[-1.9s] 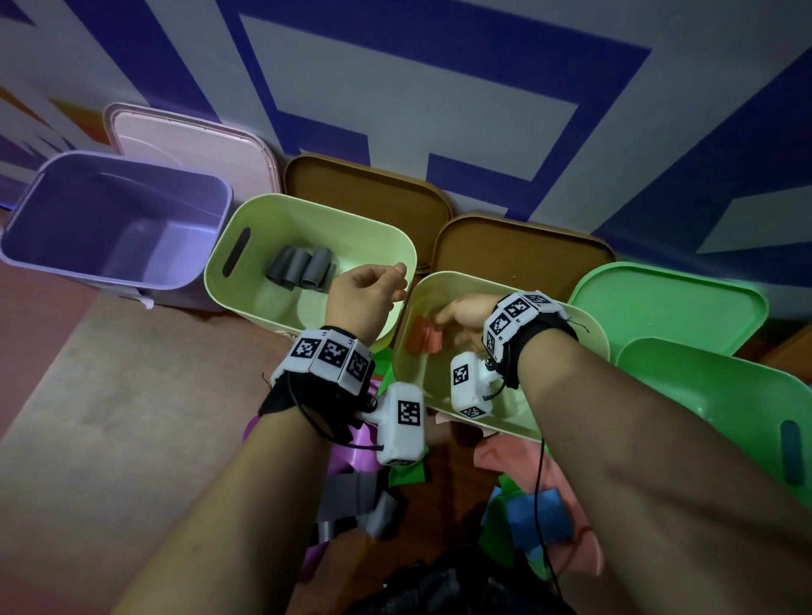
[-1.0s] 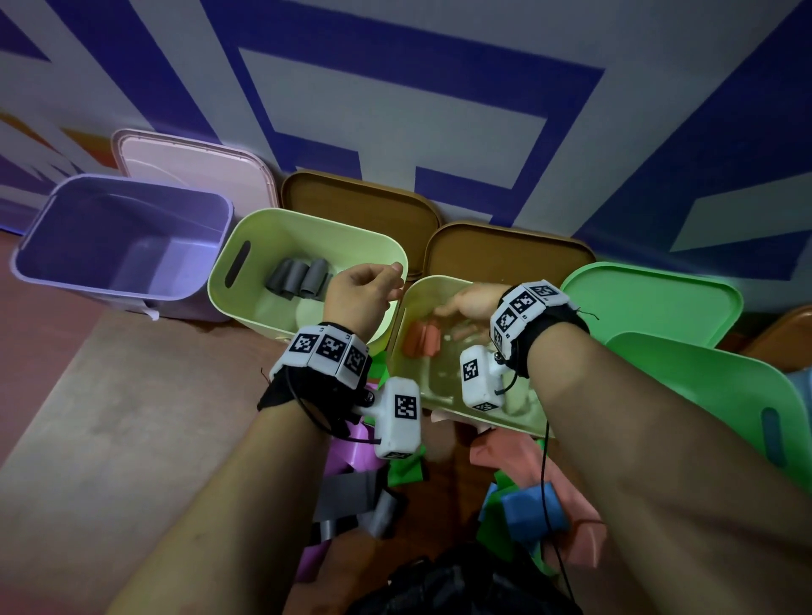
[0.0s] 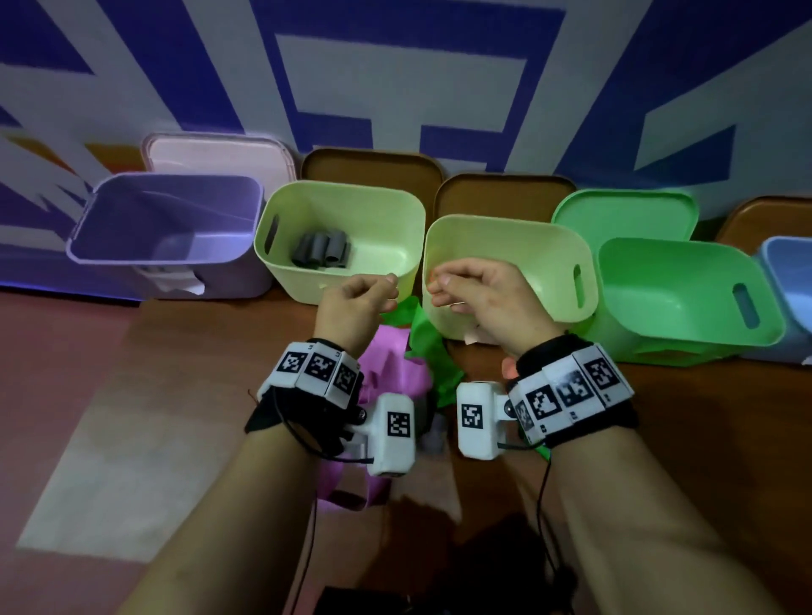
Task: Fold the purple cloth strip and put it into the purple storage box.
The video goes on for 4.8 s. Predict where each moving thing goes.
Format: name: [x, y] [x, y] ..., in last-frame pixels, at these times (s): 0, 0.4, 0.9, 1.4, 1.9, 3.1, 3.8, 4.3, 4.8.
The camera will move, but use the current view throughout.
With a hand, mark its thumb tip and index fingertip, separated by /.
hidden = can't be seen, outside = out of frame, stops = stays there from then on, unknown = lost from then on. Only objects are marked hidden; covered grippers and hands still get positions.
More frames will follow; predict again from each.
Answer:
purple cloth strip: [397, 368] [397, 368] [400, 382] [443, 448] [508, 588] outside [476, 571] [478, 575] [478, 580]
left hand: [391, 280]/[396, 290] [386, 339]/[389, 348] [382, 347]/[387, 359] [422, 407]/[428, 421] [496, 514]/[491, 487] [507, 611]/outside [474, 523]/[479, 539] [468, 522]/[471, 538] [472, 524]/[470, 539]
right hand: [440, 278]/[428, 274] [413, 353]/[414, 341] [418, 356]/[412, 350] [458, 418]/[455, 440] [537, 545]/[539, 582] [562, 570]/[557, 582] [503, 526]/[495, 513] [506, 541]/[499, 516] [515, 536]/[503, 522]

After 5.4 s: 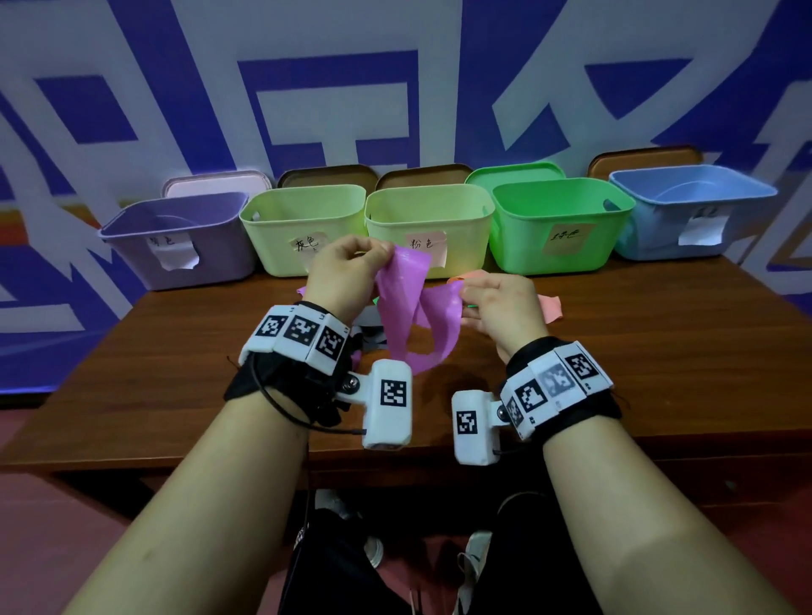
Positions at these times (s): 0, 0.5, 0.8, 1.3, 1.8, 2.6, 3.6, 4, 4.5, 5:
purple cloth strip: [409, 304] [443, 301] [441, 269] [438, 284] [423, 331] [414, 335] [415, 318] [436, 299] [443, 323] [458, 372]
left hand: [388, 248]/[387, 258] [430, 293]/[416, 304] [420, 290]/[412, 296] [367, 242]/[365, 233] [420, 276]/[417, 200] [396, 208]/[402, 211] [395, 130]/[398, 123] [418, 138]/[422, 142] [440, 136]/[434, 162] [440, 220]/[437, 228]
right hand: [463, 294]/[451, 290] [440, 263]/[444, 252] [454, 236]/[455, 221] [461, 241]/[461, 246] [425, 232]/[421, 217] [427, 203]/[427, 206] [432, 126]/[430, 119] [451, 129]/[446, 152] [457, 138]/[458, 164] [456, 212]/[461, 227]

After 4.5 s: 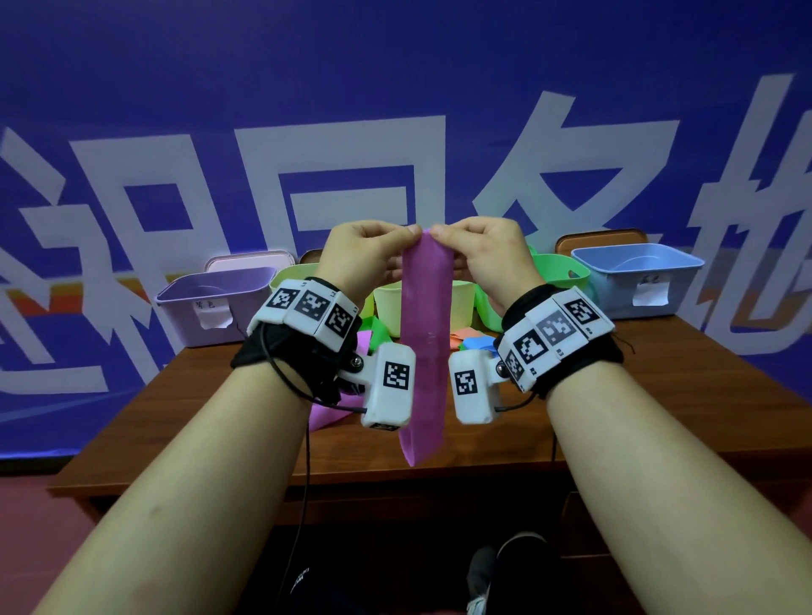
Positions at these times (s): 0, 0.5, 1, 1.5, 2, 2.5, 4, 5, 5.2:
purple cloth strip: [426, 342] [440, 382] [440, 420] [442, 434] [441, 432] [440, 427] [442, 436] stops
left hand: [421, 227]/[418, 242] [424, 277]/[422, 282] [427, 341]/[427, 347] [427, 362]/[428, 361] [427, 365]/[428, 364] [427, 365]/[430, 360] [431, 365]/[430, 361] [430, 367]/[429, 358] [433, 359]/[433, 361]
right hand: [431, 228]/[432, 243] [434, 272]/[438, 282] [435, 340]/[435, 345] [434, 359]/[434, 359] [435, 360]/[433, 359] [437, 364]/[432, 355] [432, 359]/[431, 357] [430, 355]/[429, 361] [435, 364]/[430, 361]

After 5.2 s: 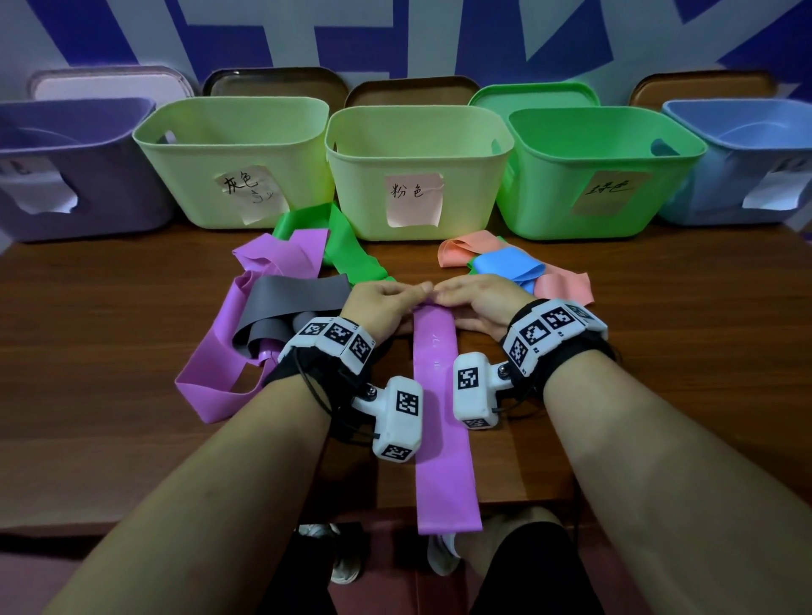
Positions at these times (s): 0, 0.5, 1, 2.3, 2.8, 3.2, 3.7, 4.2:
purple cloth strip: [440, 412] [439, 385] [434, 368] [435, 344] [435, 343] [437, 343] [438, 334] [423, 323]
left hand: [430, 291]/[430, 295] [423, 296]/[425, 295] [421, 294]/[427, 295] [429, 312]/[431, 304] [423, 309]/[428, 284] [430, 302]/[433, 302] [426, 294]/[430, 300] [412, 284]/[418, 287]
right hand: [432, 298]/[424, 291] [429, 293]/[426, 288] [429, 282]/[425, 289] [431, 296]/[432, 294] [436, 311]/[430, 291] [438, 314]/[431, 291] [429, 301]/[433, 294] [431, 288]/[426, 288]

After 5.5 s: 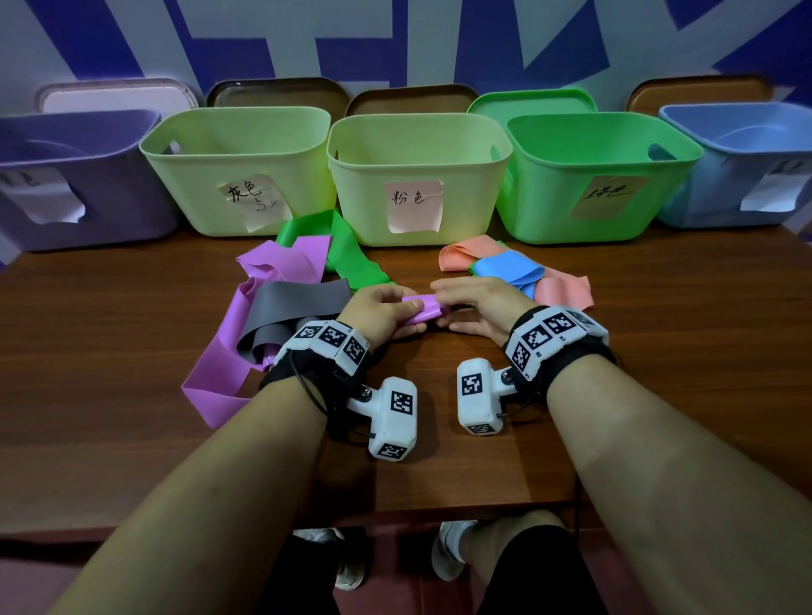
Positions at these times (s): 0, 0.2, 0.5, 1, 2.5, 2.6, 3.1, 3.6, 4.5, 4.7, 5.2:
purple cloth strip: [424, 308] [425, 307] [425, 309] [430, 272] [380, 102] [370, 106] [369, 25] outside outside outside outside
left hand: [419, 302]/[420, 299] [417, 307]/[418, 296] [421, 306]/[421, 296] [419, 279]/[422, 261] [356, 134]/[361, 109] [349, 129]/[356, 113] [360, 37]/[361, 36] outside outside outside outside
right hand: [432, 294]/[427, 285] [430, 282]/[425, 290] [432, 298]/[424, 297] [436, 276]/[430, 253] [402, 113]/[407, 74] [392, 118]/[393, 91] [379, 29]/[383, 16] outside outside outside outside

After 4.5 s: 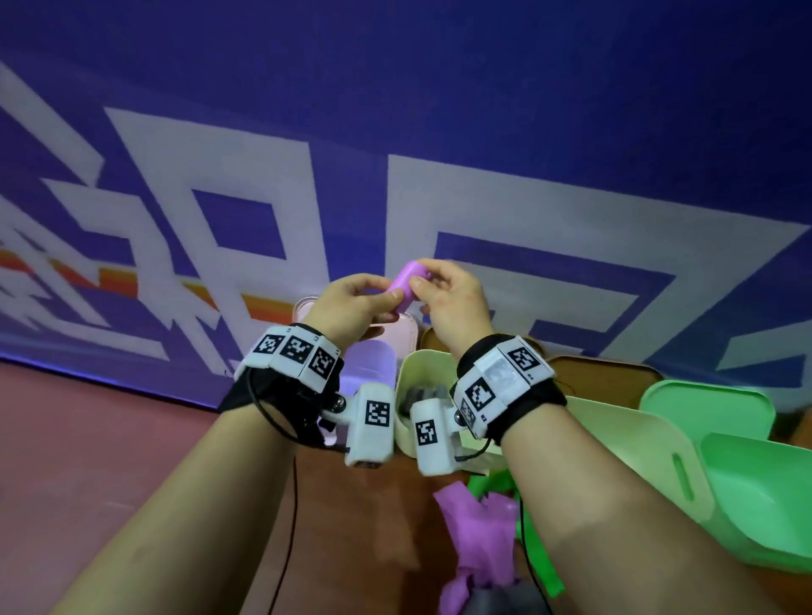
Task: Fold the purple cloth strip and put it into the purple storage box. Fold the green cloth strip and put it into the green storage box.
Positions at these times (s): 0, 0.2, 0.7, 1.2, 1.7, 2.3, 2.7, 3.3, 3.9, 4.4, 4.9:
purple cloth strip: [407, 283] [342, 307] [299, 332] [285, 365] [284, 377] [289, 385] [291, 385] [291, 385] [291, 385] [291, 385] hidden
left hand: [403, 290]/[398, 288] [333, 316]/[335, 315] [292, 341]/[293, 346] [247, 334]/[255, 348] [242, 328]/[254, 337] [233, 330]/[247, 339] [236, 327]/[248, 337] [276, 299]/[285, 312] [505, 351]/[513, 367] [543, 462]/[551, 478] [546, 515]/[553, 533]
right hand: [411, 281]/[410, 264] [344, 305]/[354, 288] [306, 340]/[298, 331] [287, 357]/[284, 358] [282, 363]/[282, 369] [286, 375]/[282, 377] [284, 374]/[282, 376] [310, 324]/[305, 323] [542, 364]/[530, 363] [583, 479]/[576, 483] [552, 560]/[557, 553]

